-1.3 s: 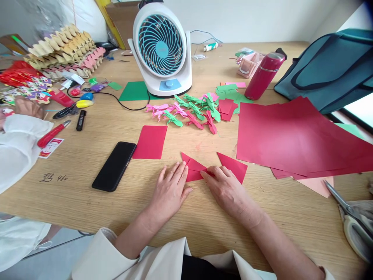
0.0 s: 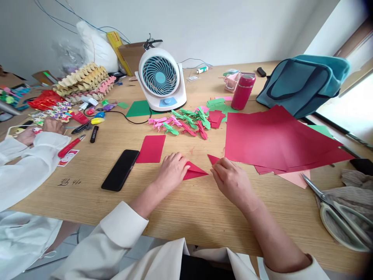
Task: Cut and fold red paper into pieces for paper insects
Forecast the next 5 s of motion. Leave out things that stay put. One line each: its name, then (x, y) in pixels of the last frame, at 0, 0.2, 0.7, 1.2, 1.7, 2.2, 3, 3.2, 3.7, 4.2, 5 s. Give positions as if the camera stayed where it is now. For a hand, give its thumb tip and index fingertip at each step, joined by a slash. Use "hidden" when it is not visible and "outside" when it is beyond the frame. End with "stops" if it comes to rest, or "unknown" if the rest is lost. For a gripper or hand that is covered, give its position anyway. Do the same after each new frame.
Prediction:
creased red paper triangle: (192, 170) (194, 171) (191, 176) (196, 179) (195, 177) (194, 175) (197, 170) (190, 166) (177, 159) (176, 157) (172, 153)
plain red paper triangle: (216, 161) (216, 161) (216, 161) (216, 161) (216, 161) (216, 161) (216, 161) (216, 161) (219, 171) (217, 173) (204, 165)
left hand: (188, 166)/(188, 164) (191, 169)/(192, 161) (192, 175)/(191, 172) (202, 178)/(197, 181) (185, 175)/(184, 177) (196, 174)/(195, 168) (194, 167)/(188, 171) (187, 163)/(182, 166) (173, 152)/(171, 157) (180, 156)/(183, 155) (202, 168)/(205, 159)
right hand: (213, 169)/(215, 174) (214, 167)/(215, 172) (209, 172)/(205, 166) (203, 177)/(203, 181) (205, 172)/(209, 178) (201, 178)/(207, 182) (201, 175)/(206, 180) (202, 174)/(206, 179) (220, 162)/(222, 159) (219, 168)/(219, 161) (210, 170)/(208, 170)

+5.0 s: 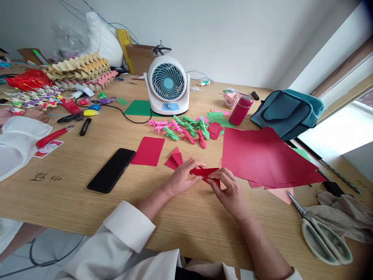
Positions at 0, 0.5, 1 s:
plain red paper triangle: (206, 173) (204, 165) (207, 171)
left hand: (202, 176)/(207, 168) (197, 166)/(196, 165) (200, 174)/(197, 174)
right hand: (211, 180)/(209, 179) (213, 175)/(213, 171) (220, 170)/(218, 171)

